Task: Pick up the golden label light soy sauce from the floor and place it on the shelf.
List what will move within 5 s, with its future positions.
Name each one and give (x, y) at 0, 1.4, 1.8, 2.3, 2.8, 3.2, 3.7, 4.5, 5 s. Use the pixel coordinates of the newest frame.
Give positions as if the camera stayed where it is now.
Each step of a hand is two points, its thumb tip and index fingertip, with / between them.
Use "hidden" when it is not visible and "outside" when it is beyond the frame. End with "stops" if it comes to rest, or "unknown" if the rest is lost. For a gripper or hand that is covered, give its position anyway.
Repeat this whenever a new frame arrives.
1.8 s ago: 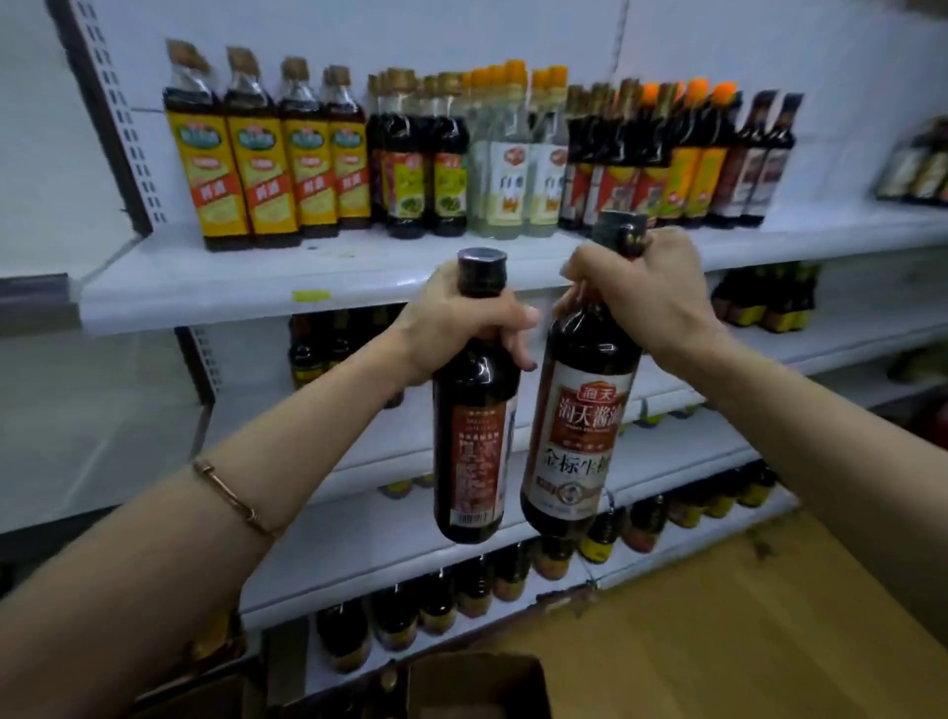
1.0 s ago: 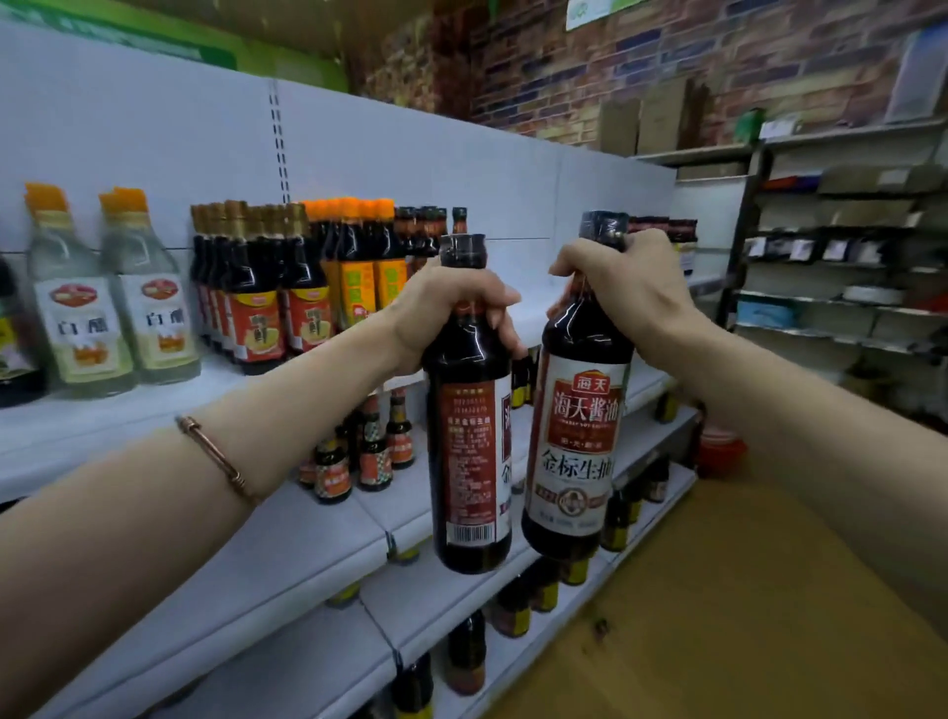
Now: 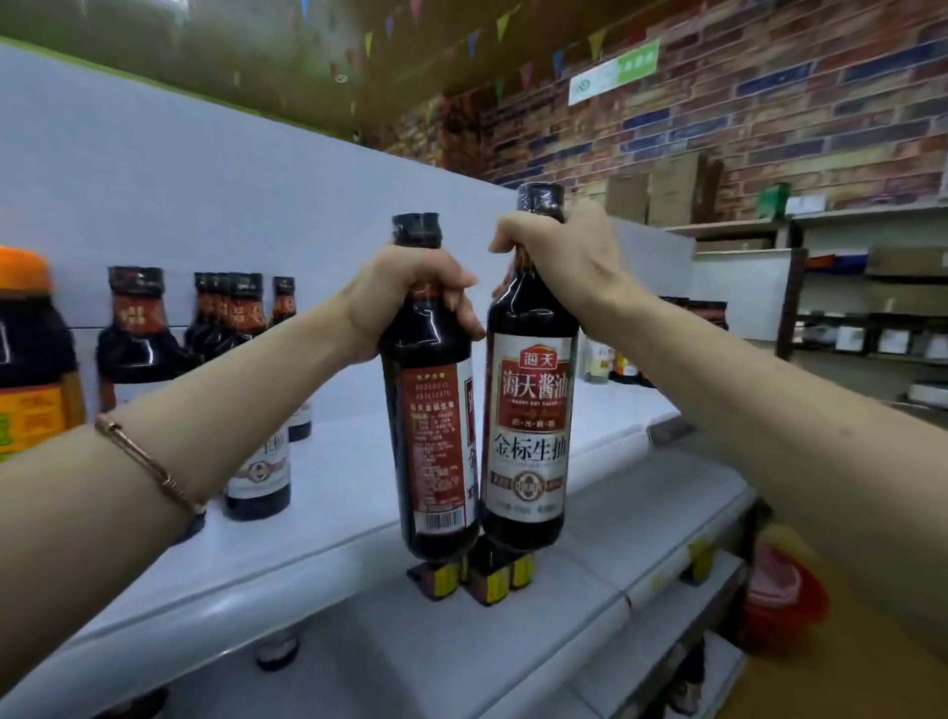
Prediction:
golden label light soy sauce bottle: (431, 400) (363, 375) (340, 371) (325, 371) (311, 371) (302, 370) (302, 369) (339, 367) (339, 367)
golden label light soy sauce bottle: (530, 383) (395, 366) (390, 363) (380, 363) (357, 360) (339, 359) (339, 358) (376, 361) (376, 361)
left hand: (469, 286)/(456, 307) (387, 309)/(361, 310) (355, 310)/(336, 302) (344, 332)/(281, 327) (339, 399)/(282, 367) (334, 398)/(275, 368) (334, 399)/(283, 381) (370, 429)/(378, 414) outside/(360, 718)
right hand: (493, 242)/(510, 252) (373, 300)/(384, 320) (365, 299)/(377, 323) (363, 314)/(365, 327) (345, 377)/(351, 333) (323, 371)/(342, 347) (324, 372)/(345, 353) (425, 377)/(397, 362) (425, 588)/(360, 611)

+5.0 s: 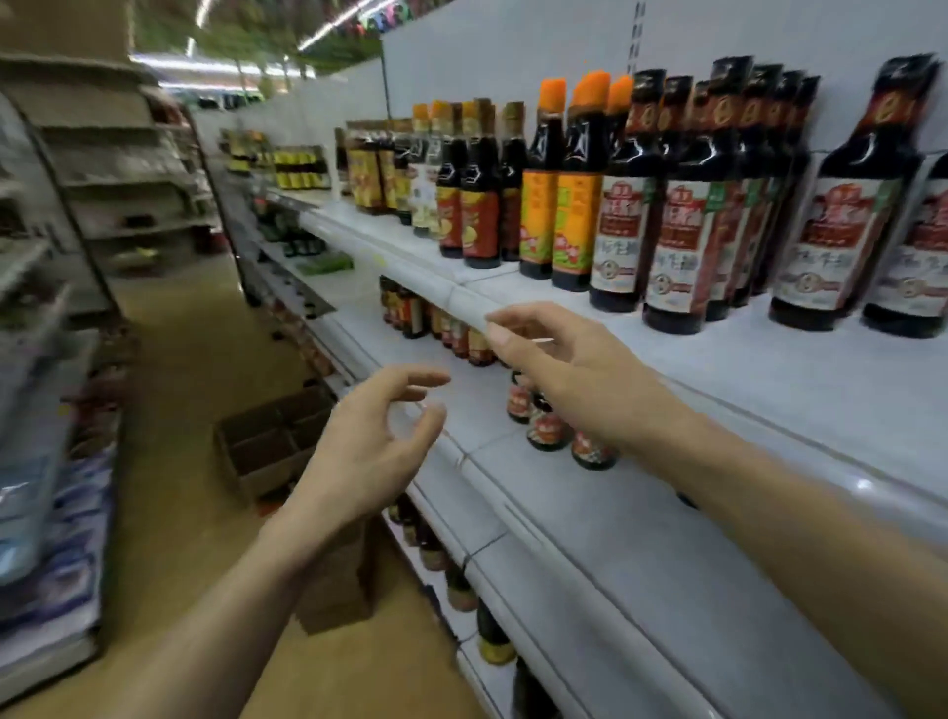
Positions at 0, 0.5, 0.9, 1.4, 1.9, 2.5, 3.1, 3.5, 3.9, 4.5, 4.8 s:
golden label light soy sauce bottle: hidden hidden hidden hidden hidden hidden (307, 413) (307, 413) (320, 444) (320, 449) (306, 428)
golden label light soy sauce bottle: hidden hidden hidden hidden hidden hidden (319, 431) (319, 431) (330, 462) (331, 466) (325, 441)
left hand: (446, 399)/(457, 371) (185, 402)/(193, 381) (184, 385)/(193, 371) (128, 346)/(127, 341) (106, 343)/(110, 339) (214, 327)/(221, 327) (290, 381)/(300, 380) (317, 426)/(327, 424) (327, 459)/(338, 450) (330, 465)/(331, 462) (318, 443)/(317, 444)
right hand: (484, 319)/(478, 314) (209, 344)/(217, 339) (212, 335)/(218, 333) (148, 306)/(150, 309) (145, 318)/(153, 317) (236, 315)/(250, 318) (298, 377)/(309, 378) (317, 432)/(324, 429) (328, 466)/(338, 460) (327, 466)/(332, 466) (322, 441)/(326, 440)

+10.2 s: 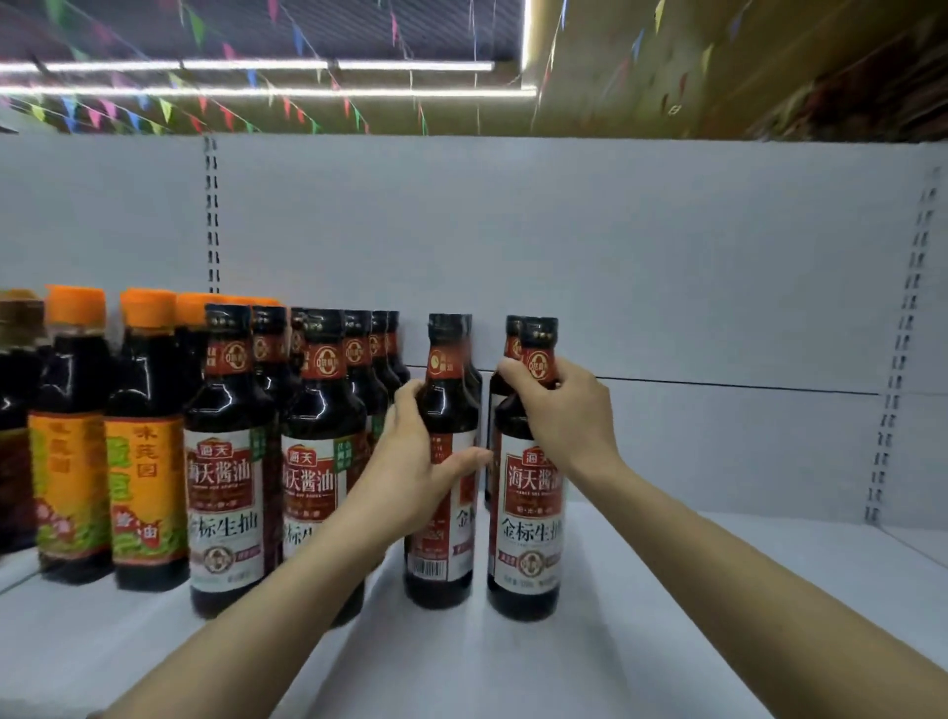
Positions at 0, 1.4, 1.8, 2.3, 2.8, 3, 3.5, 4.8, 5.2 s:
golden label light soy sauce bottle: (443, 464) (443, 452) (443, 453) (451, 452) (482, 474) (482, 474) hidden hidden hidden
golden label light soy sauce bottle: (529, 471) (516, 443) (516, 438) (520, 436) (537, 432) (537, 432) hidden hidden hidden
left hand: (490, 446)/(430, 362) (474, 432)/(419, 354) (477, 435)/(422, 356) (474, 441)/(420, 352) (448, 542)/(454, 486) outside/(265, 706) unknown
right hand: (500, 353)/(507, 391) (510, 338)/(517, 367) (514, 331)/(521, 365) (513, 367)/(533, 382) (495, 450)/(480, 415) (280, 589)/(263, 557) unknown

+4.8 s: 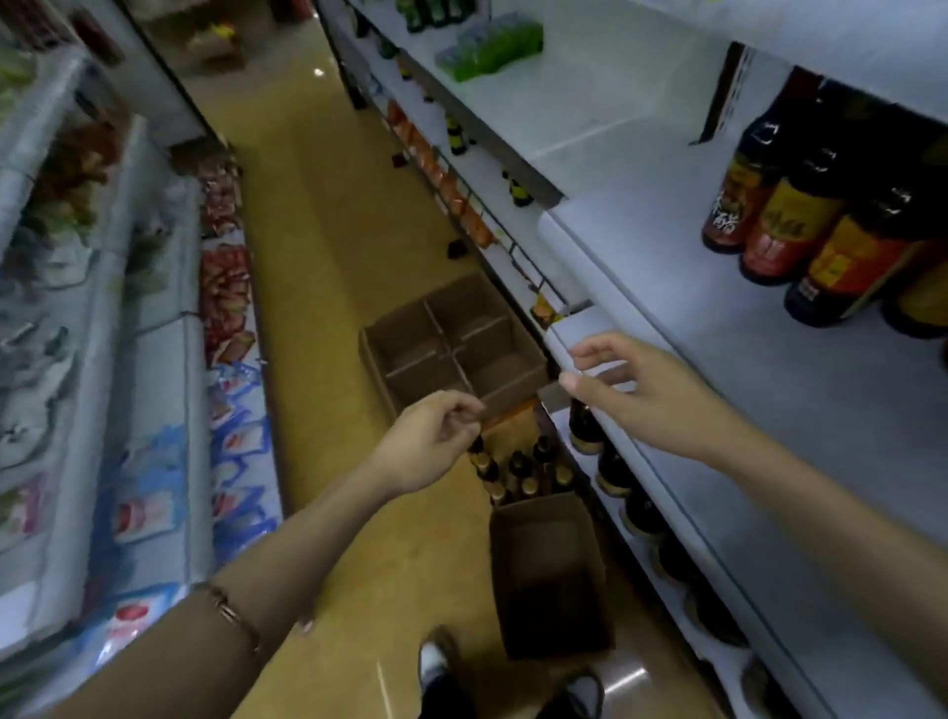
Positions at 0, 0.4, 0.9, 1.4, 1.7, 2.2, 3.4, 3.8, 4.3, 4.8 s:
golden label light soy sauce bottle: (520, 473) (520, 473) (520, 473) (520, 473) (519, 479) (519, 477) (441, 321) (414, 279) hidden hidden
golden label light soy sauce bottle: (544, 457) (544, 457) (544, 457) (544, 457) (546, 456) (550, 466) (502, 348) (482, 377) hidden hidden
left hand: (476, 420)/(483, 404) (506, 360)/(520, 351) (497, 351)/(509, 347) (506, 432)/(523, 422) (509, 469)/(532, 457) (522, 476)/(525, 467) (452, 279)/(451, 304) (410, 233)/(373, 252) unknown
right hand: (562, 372)/(564, 352) (558, 335)/(572, 320) (527, 338)/(541, 334) (529, 418)/(537, 415) (539, 448)/(545, 439) (531, 449)/(538, 439) (464, 265)/(488, 299) (416, 198)/(413, 289) unknown

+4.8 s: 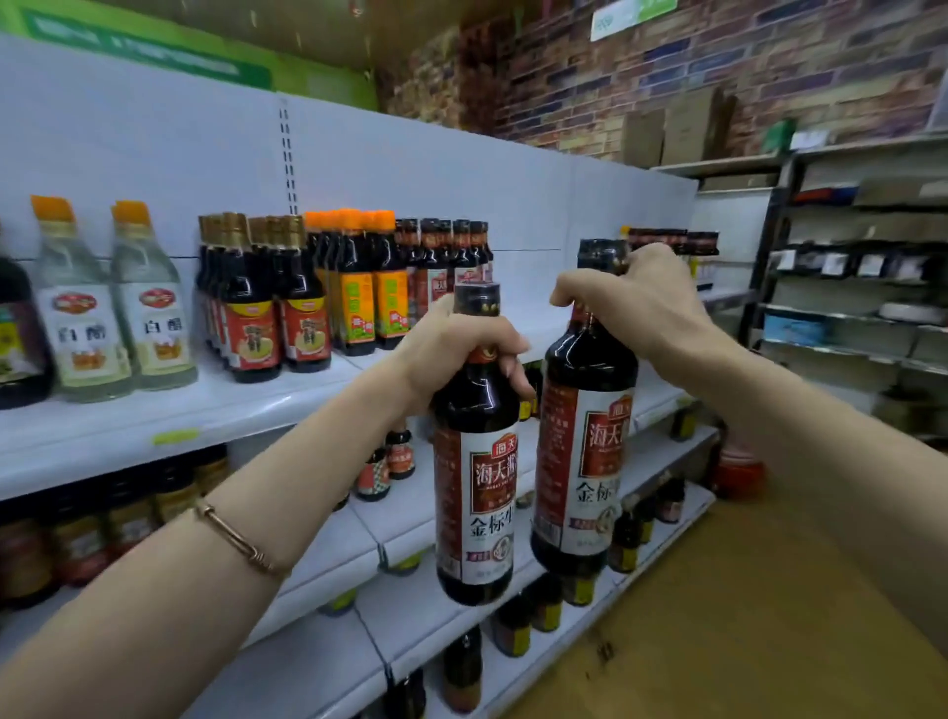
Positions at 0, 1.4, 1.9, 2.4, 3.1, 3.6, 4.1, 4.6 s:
golden label light soy sauce bottle: (476, 452) (508, 264) (504, 279) stops
golden label light soy sauce bottle: (585, 420) (528, 266) (518, 279) (517, 277) (523, 277) (508, 276) (496, 278) (495, 278)
left hand: (521, 353)/(511, 374) (512, 228)/(516, 235) (504, 236)/(503, 231) (514, 236)/(497, 218) (514, 292)/(493, 248) (506, 292)/(487, 247) stops
right hand: (552, 288)/(592, 300) (513, 220)/(520, 223) (504, 237)/(510, 246) (507, 238)/(509, 253) (514, 261)/(511, 251) (500, 260)/(493, 251) (487, 261)/(490, 252) (488, 261)/(493, 250)

